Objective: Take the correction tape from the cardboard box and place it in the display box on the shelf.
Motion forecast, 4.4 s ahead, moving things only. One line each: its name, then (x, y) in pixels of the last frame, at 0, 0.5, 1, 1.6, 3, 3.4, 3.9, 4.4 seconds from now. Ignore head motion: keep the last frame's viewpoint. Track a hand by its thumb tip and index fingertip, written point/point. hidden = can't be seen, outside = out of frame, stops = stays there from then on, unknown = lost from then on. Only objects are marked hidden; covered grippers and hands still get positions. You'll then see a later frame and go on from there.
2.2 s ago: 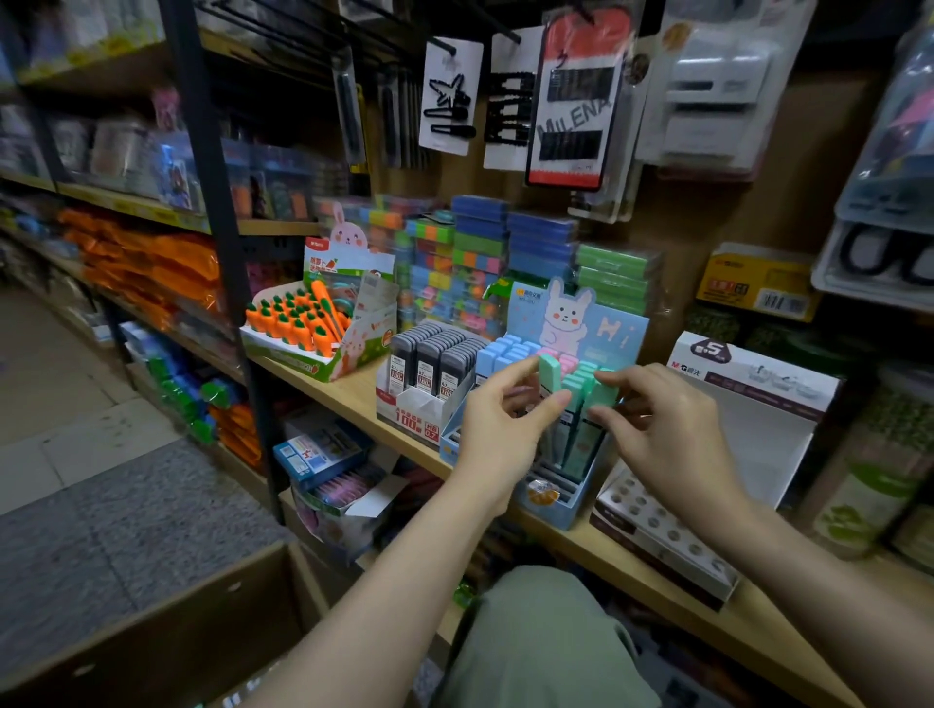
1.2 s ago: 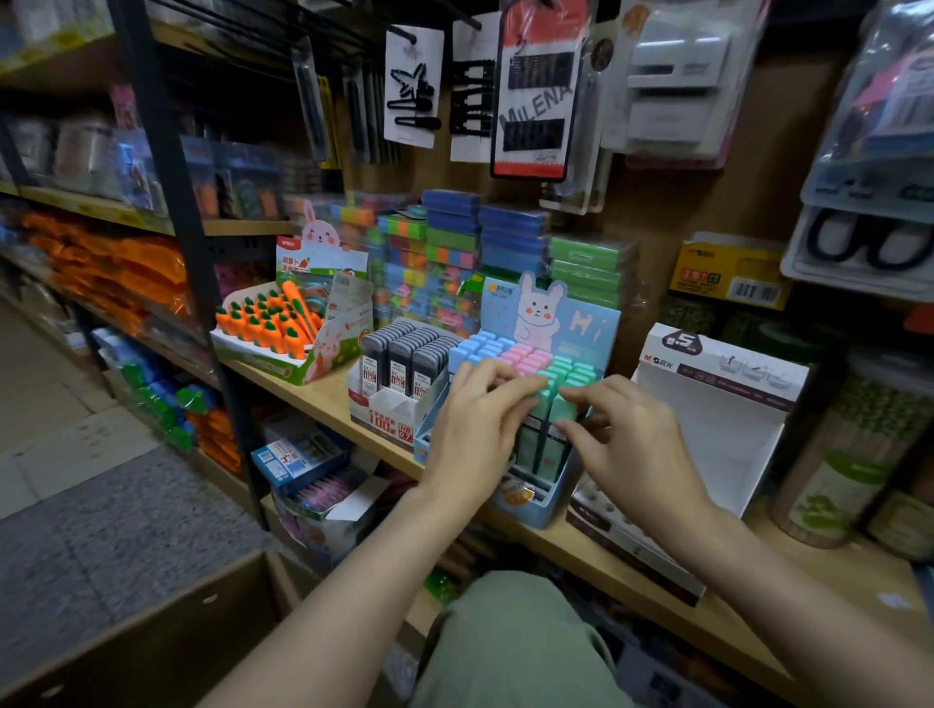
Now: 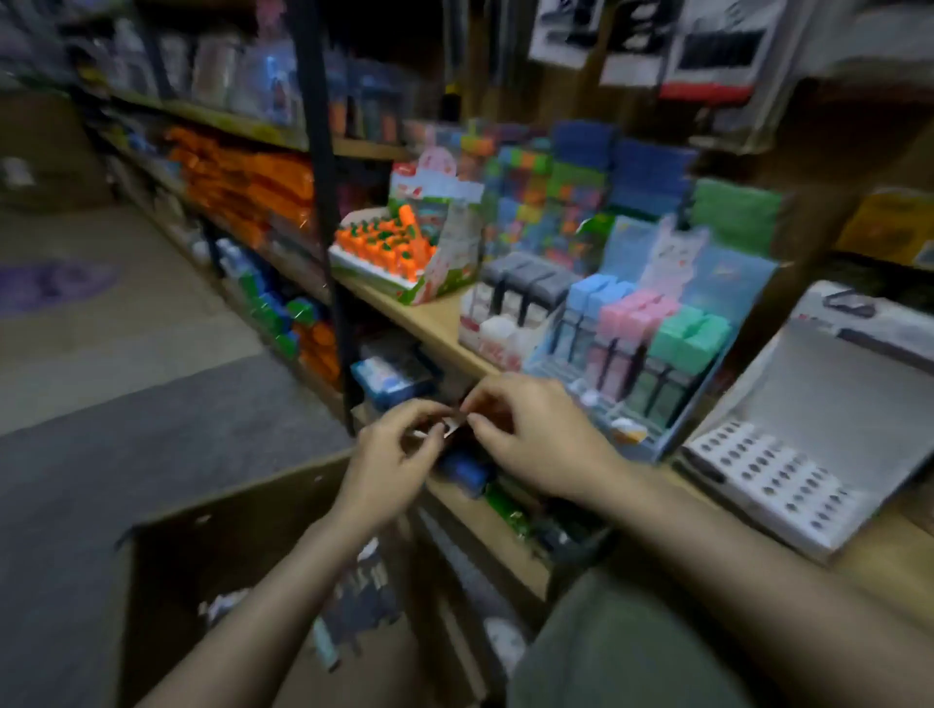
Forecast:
green correction tape: hidden (288, 599) (288, 599) (299, 624) (418, 408) (570, 353) (639, 354) (642, 373)
green correction tape: (324, 639) (324, 639) (316, 627) (340, 625) (481, 404) (657, 340) (691, 377) (679, 387)
left hand: (441, 427)/(453, 415) (271, 642)/(268, 634) (289, 592)/(282, 572) (314, 623)/(290, 602) (413, 411)/(425, 346) (576, 338)/(583, 276) (640, 348)/(664, 300) (637, 365)/(672, 327)
right hand: (473, 417)/(465, 415) (341, 609)/(336, 619) (314, 647)/(311, 609) (336, 651)/(350, 596) (464, 402)/(479, 342) (655, 319)/(691, 269) (692, 368)/(726, 343) (687, 380)/(715, 353)

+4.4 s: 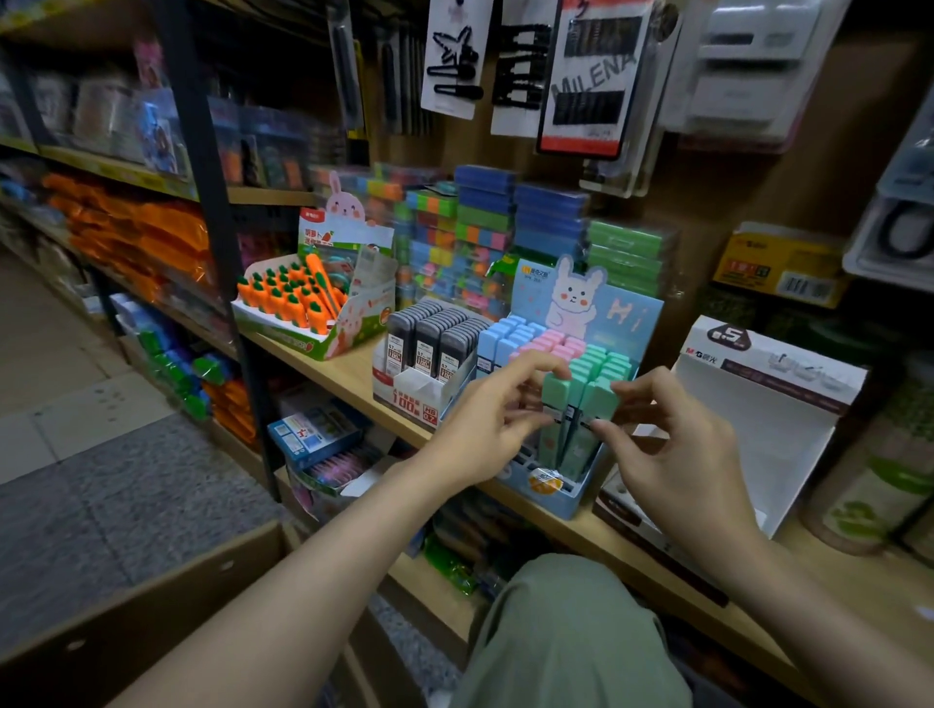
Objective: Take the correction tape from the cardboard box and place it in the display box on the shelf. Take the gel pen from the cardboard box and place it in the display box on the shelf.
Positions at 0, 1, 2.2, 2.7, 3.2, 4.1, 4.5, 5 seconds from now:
left hand: (546, 413)/(570, 375) (579, 380)/(589, 343) (568, 382)/(578, 323) (214, 664)/(231, 629) outside outside outside outside
right hand: (592, 426)/(613, 397) (596, 443)/(614, 363) (618, 419)/(614, 349) (258, 587)/(264, 569) outside/(285, 667) (265, 698)/(299, 634) (268, 698)/(294, 661) (271, 696)/(298, 683)

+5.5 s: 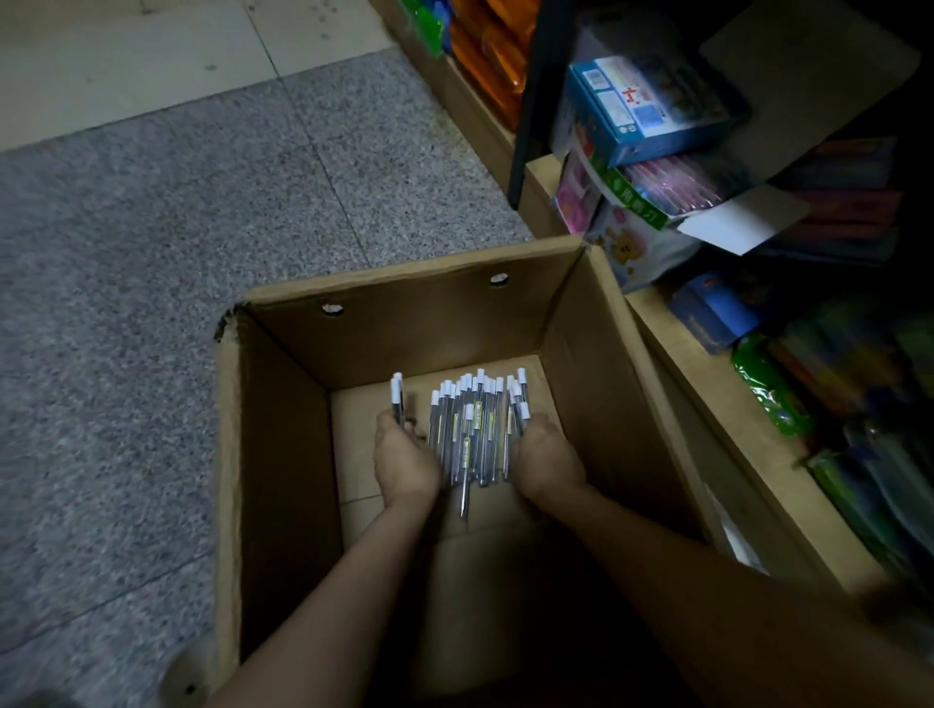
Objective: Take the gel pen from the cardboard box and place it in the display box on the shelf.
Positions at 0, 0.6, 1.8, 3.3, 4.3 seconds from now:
bunch of white-capped gel pens: (398, 416) (812, 328) hidden hidden hidden
left hand: (401, 423)/(403, 420) outside unknown
right hand: (520, 434)/(528, 425) (891, 392)/(771, 377) unknown

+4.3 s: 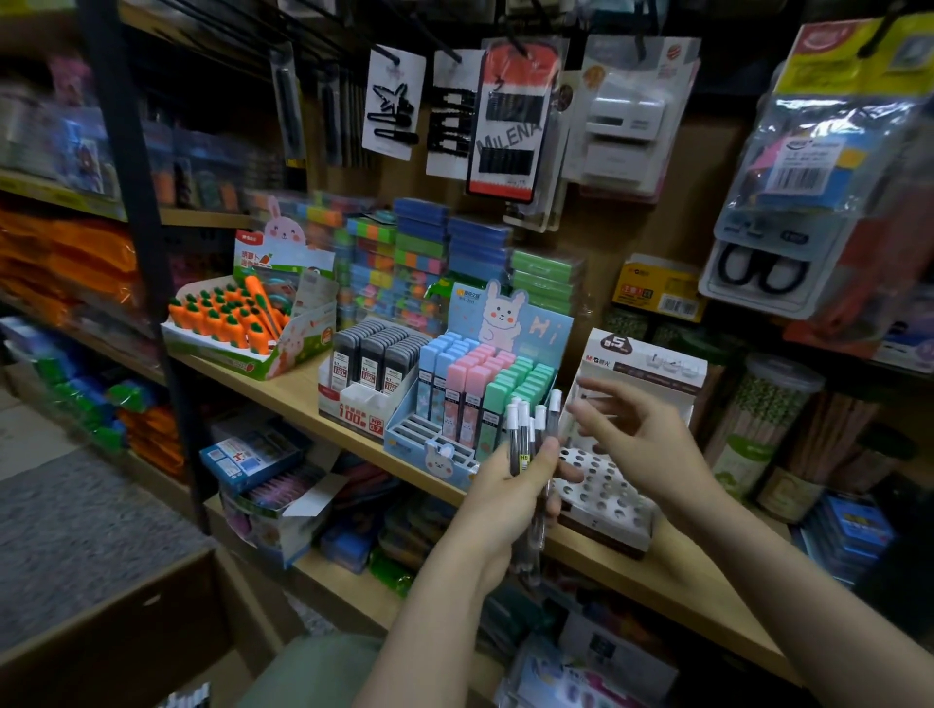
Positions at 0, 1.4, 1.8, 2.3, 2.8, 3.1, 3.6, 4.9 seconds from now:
bunch of white-capped gel pens: (525, 482) (519, 505) (518, 499) (533, 498) (487, 494) (494, 499) (500, 492) (488, 494)
white-capped gel pen: (550, 435) (585, 403) (585, 405) (583, 413) (583, 413) hidden hidden hidden
white-capped gel pen: hidden hidden hidden hidden (590, 422) (585, 402) (576, 409) (587, 405)
left hand: (555, 437)/(565, 442) (534, 462)/(540, 470) (533, 451)/(539, 457) (558, 447)/(570, 451) (493, 444)/(504, 444) (505, 455)/(512, 455) (515, 452)/(525, 434) (504, 453)/(515, 451)
right hand: (572, 402)/(573, 376) (597, 379)/(602, 356) (582, 382)/(586, 358) (576, 400)/(580, 369) (605, 373)/(609, 351) (594, 373)/(600, 353) (572, 381)/(584, 367) (591, 380)/(604, 347)

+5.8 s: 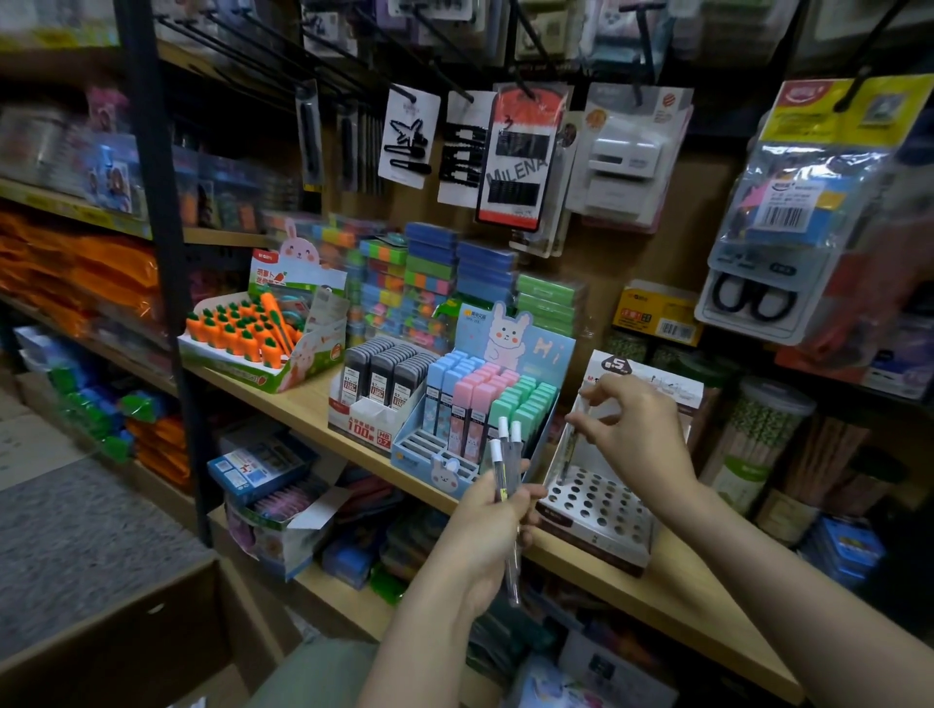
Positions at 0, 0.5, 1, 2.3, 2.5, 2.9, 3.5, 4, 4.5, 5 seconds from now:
bunch of white-capped gel pens: (509, 507) (515, 510) (545, 490) (534, 482) (522, 488) (527, 483) (503, 490) (496, 485) hidden hidden
white-capped gel pen: hidden hidden (582, 458) (609, 438) (608, 440) (612, 430) (587, 439) (576, 446) stops
white-capped gel pen: hidden hidden hidden hidden hidden hidden hidden hidden (542, 442) (613, 430)
white-capped gel pen: hidden hidden hidden hidden hidden hidden hidden hidden (533, 518) (505, 467)
left hand: (526, 489)/(534, 461) (536, 489)/(550, 474) (563, 482)/(585, 468) (571, 491)/(538, 500) (554, 497)/(532, 509) (540, 485)/(537, 506) (529, 495)/(516, 516) (537, 501)/(516, 510) (553, 466)/(575, 461) (512, 456)/(536, 465)
right hand: (567, 412)/(580, 402) (583, 418)/(593, 383) (587, 438)/(590, 404) (622, 419)/(628, 395) (616, 425)/(620, 403) (624, 411)/(627, 391) (591, 415)/(592, 387) (582, 438)/(578, 393) (548, 419)/(542, 381) (617, 408)/(628, 370)

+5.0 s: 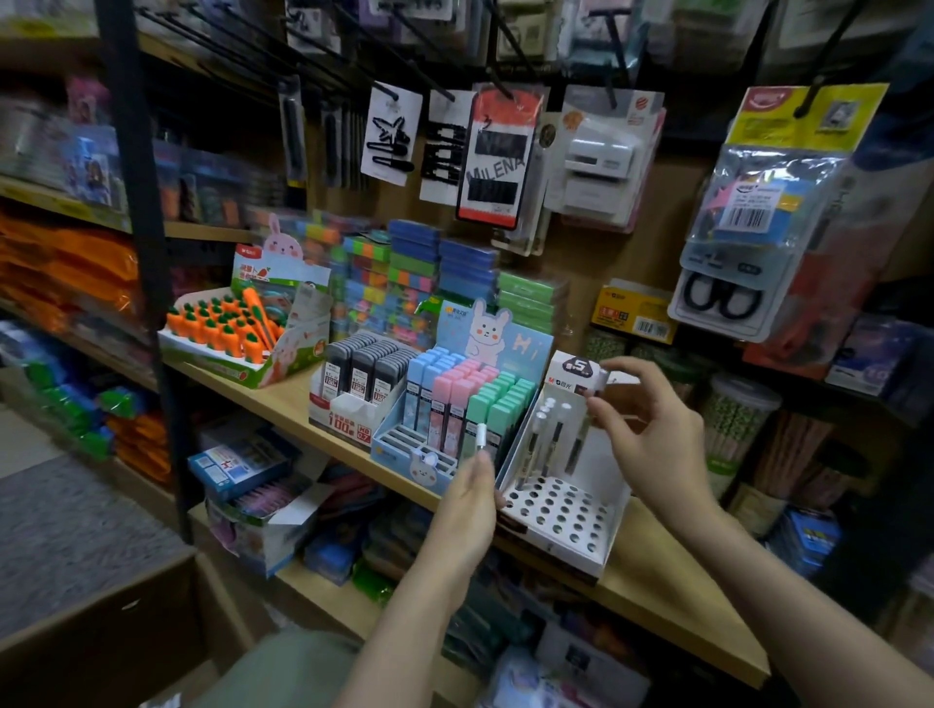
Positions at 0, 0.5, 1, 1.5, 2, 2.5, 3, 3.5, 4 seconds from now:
white-capped gel pen: (585, 423) (561, 433) (551, 442) (548, 447) (546, 452) hidden hidden hidden hidden
white-capped gel pen: (480, 460) (502, 465) (505, 467) (545, 437) (562, 437) (547, 453) hidden hidden hidden
left hand: (487, 449)/(511, 458) (497, 480)/(501, 462) (510, 492)/(503, 477) (532, 472)/(526, 457) (543, 497)/(497, 481) (540, 498)/(497, 482) (462, 457)/(448, 448) outside outside
right hand: (589, 402)/(599, 364) (567, 418)/(573, 386) (554, 432)/(555, 400) (545, 423)/(552, 385) (563, 415)/(586, 392) (546, 435)/(555, 414) (492, 402)/(493, 387) (167, 704)/(175, 705) outside

